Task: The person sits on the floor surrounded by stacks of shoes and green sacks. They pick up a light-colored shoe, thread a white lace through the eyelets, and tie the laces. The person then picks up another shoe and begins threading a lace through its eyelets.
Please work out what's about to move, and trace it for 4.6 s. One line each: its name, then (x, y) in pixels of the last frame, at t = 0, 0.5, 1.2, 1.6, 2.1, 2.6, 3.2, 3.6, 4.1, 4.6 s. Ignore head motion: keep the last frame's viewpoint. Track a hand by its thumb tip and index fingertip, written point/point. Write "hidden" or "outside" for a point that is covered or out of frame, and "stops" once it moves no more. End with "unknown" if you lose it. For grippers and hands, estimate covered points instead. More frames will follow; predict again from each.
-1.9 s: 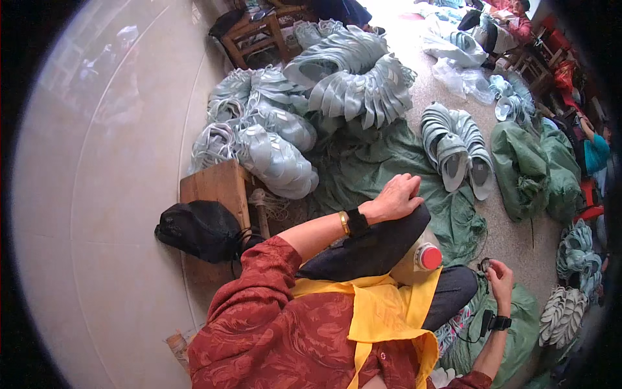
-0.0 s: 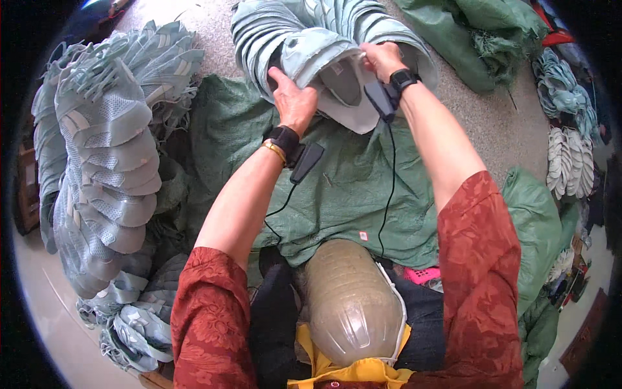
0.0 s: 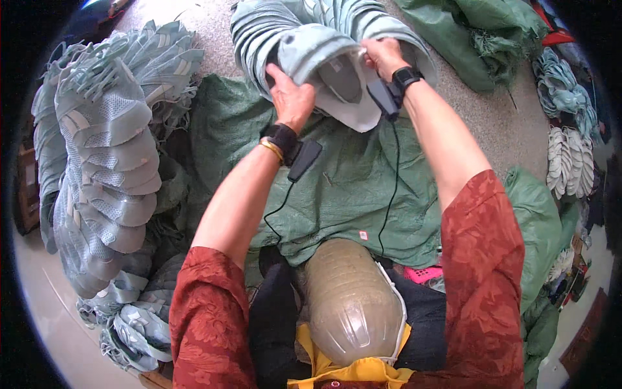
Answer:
large bundle of light blue shoe uppers: (321, 41) (316, 50) (272, 145) (271, 144) (264, 150) stops
white lace: (362, 56) (330, 36) (291, 184) (277, 190) (281, 191) (279, 195) (279, 194) (279, 195) (288, 184) (286, 183)
left hand: (301, 84)/(271, 66) (174, 40)/(164, 27) (208, 164)/(196, 156) (212, 195)/(204, 194) (280, 195)/(272, 198) (272, 202)/(269, 203) (275, 210)/(271, 211) (279, 207)/(274, 206) (277, 190)/(276, 192) (288, 191)/(276, 179)
right hand: (358, 37)/(361, 46) (344, 3)/(340, 16) (322, 199)/(318, 186) (321, 183)/(316, 172) (301, 196)/(305, 191) (302, 185)/(300, 176) (290, 183)/(285, 173) (287, 181)/(286, 177) (295, 168)/(290, 159) (294, 170)/(289, 163)

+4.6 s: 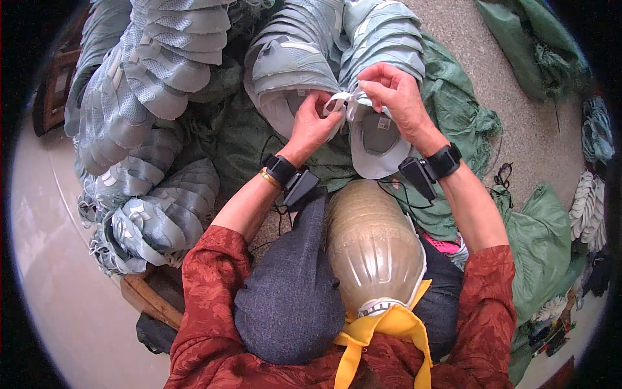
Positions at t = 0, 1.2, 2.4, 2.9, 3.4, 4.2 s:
white lace: (346, 100) (360, 88) (349, 95) (347, 95) (349, 95) (343, 95)
left hand: (341, 114)/(332, 101) (348, 79)/(341, 77) (344, 81)/(333, 78) (344, 81)/(332, 80) (340, 100)/(339, 83) (336, 102)/(331, 94)
right hand: (360, 87)/(356, 81) (382, 66)/(379, 54) (362, 103)/(368, 101) (354, 109)/(360, 113) (364, 111)/(363, 127) (357, 120)/(361, 123)

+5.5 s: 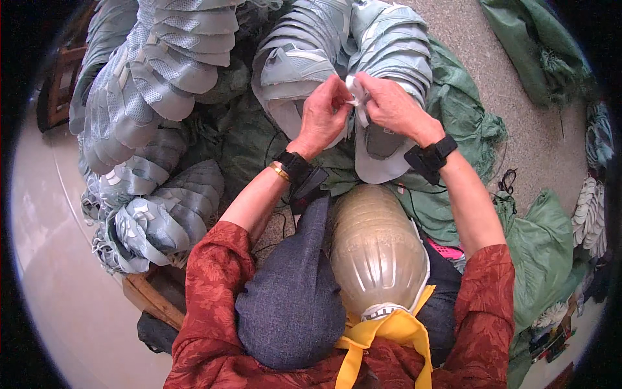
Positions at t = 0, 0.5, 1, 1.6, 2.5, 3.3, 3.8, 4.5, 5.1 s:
white lace: (358, 98) (360, 99) (357, 98) (356, 101) (358, 98) (350, 98) (321, 91) (356, 194) (375, 172)
left hand: (349, 103)/(344, 94) (352, 101)/(345, 92) (351, 101)/(345, 94) (347, 104)/(344, 97) (348, 103)/(346, 98) (327, 96)/(322, 95) (284, 83)/(266, 81) (275, 138)/(268, 138) (267, 178)/(255, 167)
right hand: (369, 95)/(357, 84) (379, 95)/(380, 92) (375, 98)/(381, 94) (366, 126)/(367, 130) (369, 101)/(371, 103) (368, 103)/(361, 94) (363, 110)/(362, 100) (365, 221)/(367, 208) (383, 226)/(391, 211)

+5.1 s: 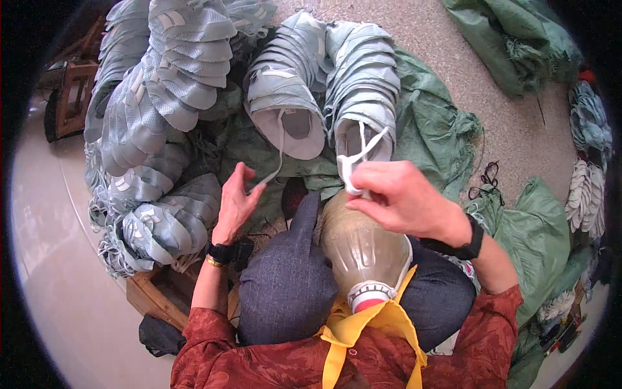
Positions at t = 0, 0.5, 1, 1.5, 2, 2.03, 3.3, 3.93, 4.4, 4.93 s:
large bundle of light blue shoe uppers: (325, 80) (325, 80) (319, 81) (316, 79) (316, 79) (318, 79) (329, 61) stops
white lace: (350, 167) (325, 166) (241, 144) stops
left hand: (261, 183)/(249, 174) (286, 148)/(280, 149) (309, 102)/(303, 110) (283, 99)/(272, 98) (297, 94)/(284, 93) (297, 96)/(283, 94) (375, 121)/(373, 135) (375, 119)/(367, 121) (370, 119)/(363, 119) (365, 129)/(360, 131)
right hand: (355, 206)/(359, 191) (327, 205)/(323, 196) (379, 147)/(373, 121) (380, 142)/(375, 107) (385, 139)/(377, 106) (386, 139)/(377, 106) (382, 131)/(389, 116) (392, 100)/(401, 91) (379, 78)/(395, 73) (379, 81)/(389, 81)

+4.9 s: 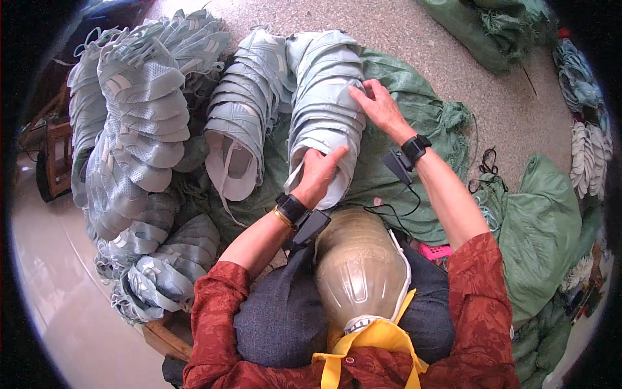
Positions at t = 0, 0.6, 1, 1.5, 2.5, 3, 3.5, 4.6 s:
small stack of light blue shoe uppers: (325, 138) (319, 147) (324, 160) (284, 192) hidden outside (144, 328) (187, 226)
white lace: (224, 181) (224, 181) (224, 181) (224, 181) (224, 181) hidden hidden (299, 113)
left hand: (344, 146)/(340, 149) (317, 159)/(323, 152) (312, 174)/(321, 162) (259, 207)/(273, 183) (120, 367)/(109, 340) (131, 343)/(126, 286) (165, 281)/(162, 235) (169, 263)/(171, 229)
right hand: (350, 91)/(363, 87) (338, 106)/(356, 104) (335, 132)/(350, 124) (284, 194)/(319, 165) unknown

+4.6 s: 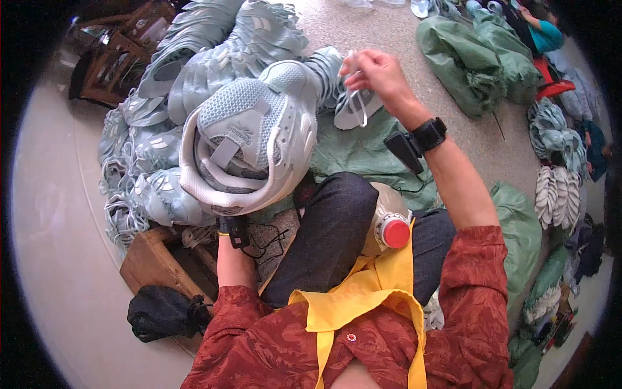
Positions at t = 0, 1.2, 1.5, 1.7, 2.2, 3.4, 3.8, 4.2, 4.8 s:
small stack of light blue shoe uppers: (251, 141) (432, 123) (463, 140) (481, 159) (467, 170) (482, 184) (476, 217) (421, 222) (405, 222)
white lace: (356, 97) (278, 149) stops
left hand: (220, 164)/(228, 144) (431, 171)/(416, 126) (471, 193)/(458, 141) (482, 206)/(475, 160) (469, 200)/(464, 167) (467, 160)/(471, 150) (431, 193)/(447, 185) (369, 226)/(384, 220) (363, 257)/(371, 248)
right hand: (353, 55)/(346, 61) (477, 180)/(477, 133) (499, 199)/(504, 156) (515, 211)/(518, 173) (500, 215)/(500, 181) (510, 214)/(511, 194) (497, 249)/(508, 214) (427, 278)/(431, 249) (395, 273)/(395, 257)

